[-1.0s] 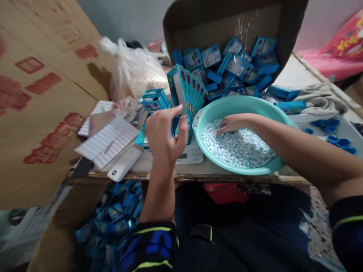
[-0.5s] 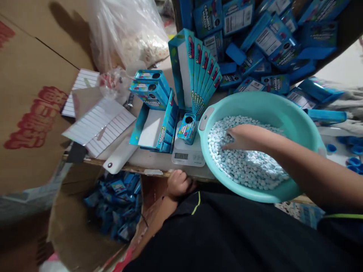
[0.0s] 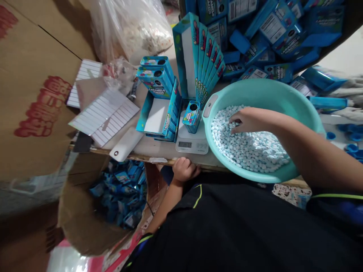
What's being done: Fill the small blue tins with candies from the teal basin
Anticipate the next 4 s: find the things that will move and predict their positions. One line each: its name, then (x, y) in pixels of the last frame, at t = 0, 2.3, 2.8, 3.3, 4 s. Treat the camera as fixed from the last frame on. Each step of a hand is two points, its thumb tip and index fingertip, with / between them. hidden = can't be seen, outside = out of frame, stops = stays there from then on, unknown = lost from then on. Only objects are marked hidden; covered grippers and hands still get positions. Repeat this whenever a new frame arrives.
left hand: (198, 163)/(192, 170) (201, 167)/(193, 171) (203, 169)/(194, 171) (201, 166)/(192, 171) (200, 164)/(194, 167)

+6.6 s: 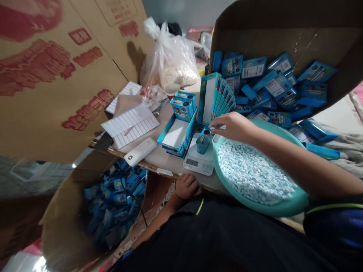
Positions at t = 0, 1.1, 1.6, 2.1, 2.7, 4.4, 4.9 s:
right hand: (212, 131)/(210, 130) (229, 167)/(229, 160) (233, 158)/(234, 157) (243, 142)/(239, 141) (240, 146)/(236, 141) (238, 154)/(234, 150) (240, 147)/(236, 144)

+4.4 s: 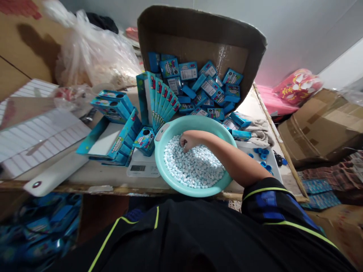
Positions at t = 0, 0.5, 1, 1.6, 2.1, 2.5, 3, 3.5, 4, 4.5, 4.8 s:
right hand: (185, 153)/(182, 150) (187, 146)/(184, 144) (187, 146)/(185, 142) (187, 145)/(185, 141) (183, 140)/(189, 141) (182, 140)/(188, 142) (182, 141)/(187, 142) (190, 152)/(188, 148) stops

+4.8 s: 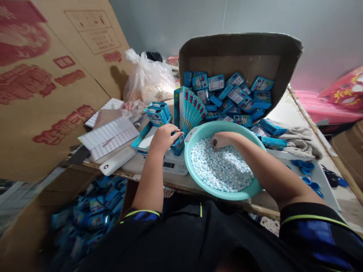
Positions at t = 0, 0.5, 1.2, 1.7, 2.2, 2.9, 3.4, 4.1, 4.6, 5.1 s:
small blue candy tin: (178, 144) (178, 144) (178, 144) (169, 146) (150, 117) (159, 104) stops
small blue candy tin: hidden hidden hidden hidden hidden hidden hidden (217, 146) (210, 134) (210, 130)
left hand: (183, 132)/(182, 132) (230, 191)/(233, 187) (215, 168)/(213, 167) (154, 148)/(148, 142) (161, 152)/(151, 151) (156, 149)/(149, 147) (158, 149)/(147, 148) (219, 159)/(219, 134) (214, 140)/(211, 131) (212, 136)/(208, 126)
right hand: (216, 151)/(214, 150) (217, 153)/(215, 151) (206, 140)/(205, 140) (172, 150)/(165, 143) (145, 126)/(142, 116) (216, 111)/(221, 110) (221, 125)/(219, 117) (207, 128)/(199, 129) (220, 172)/(225, 153) (201, 163)/(205, 146)

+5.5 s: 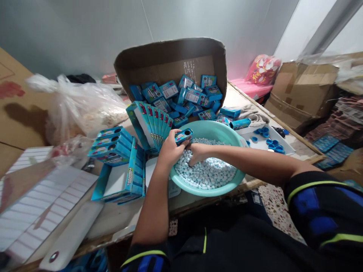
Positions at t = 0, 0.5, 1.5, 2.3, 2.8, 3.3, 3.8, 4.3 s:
small blue candy tin: (183, 137) (184, 141) stops
left hand: (188, 141)/(182, 131) (191, 144)/(186, 133) (194, 148)/(187, 136) (187, 144)/(186, 137) (188, 145)/(188, 137) (189, 145)/(186, 140) (192, 145)/(192, 138) (191, 146)/(192, 139)
right hand: (190, 166)/(185, 158) (188, 140)/(189, 135) (188, 117)/(190, 127) (192, 115)/(173, 126) (191, 119)/(171, 128) (198, 108)/(173, 115) (199, 110)/(175, 112) (198, 110)/(176, 112)

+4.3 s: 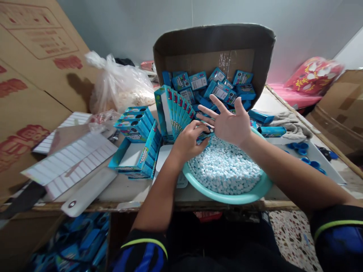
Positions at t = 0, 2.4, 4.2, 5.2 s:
small blue candy tin: (203, 134) (194, 125) (201, 134) (201, 141)
left hand: (209, 139)/(212, 131) (199, 127)/(190, 113) (204, 138)/(202, 122) (207, 142)/(207, 130)
right hand: (230, 97)/(202, 97) (195, 154)/(196, 145) unknown

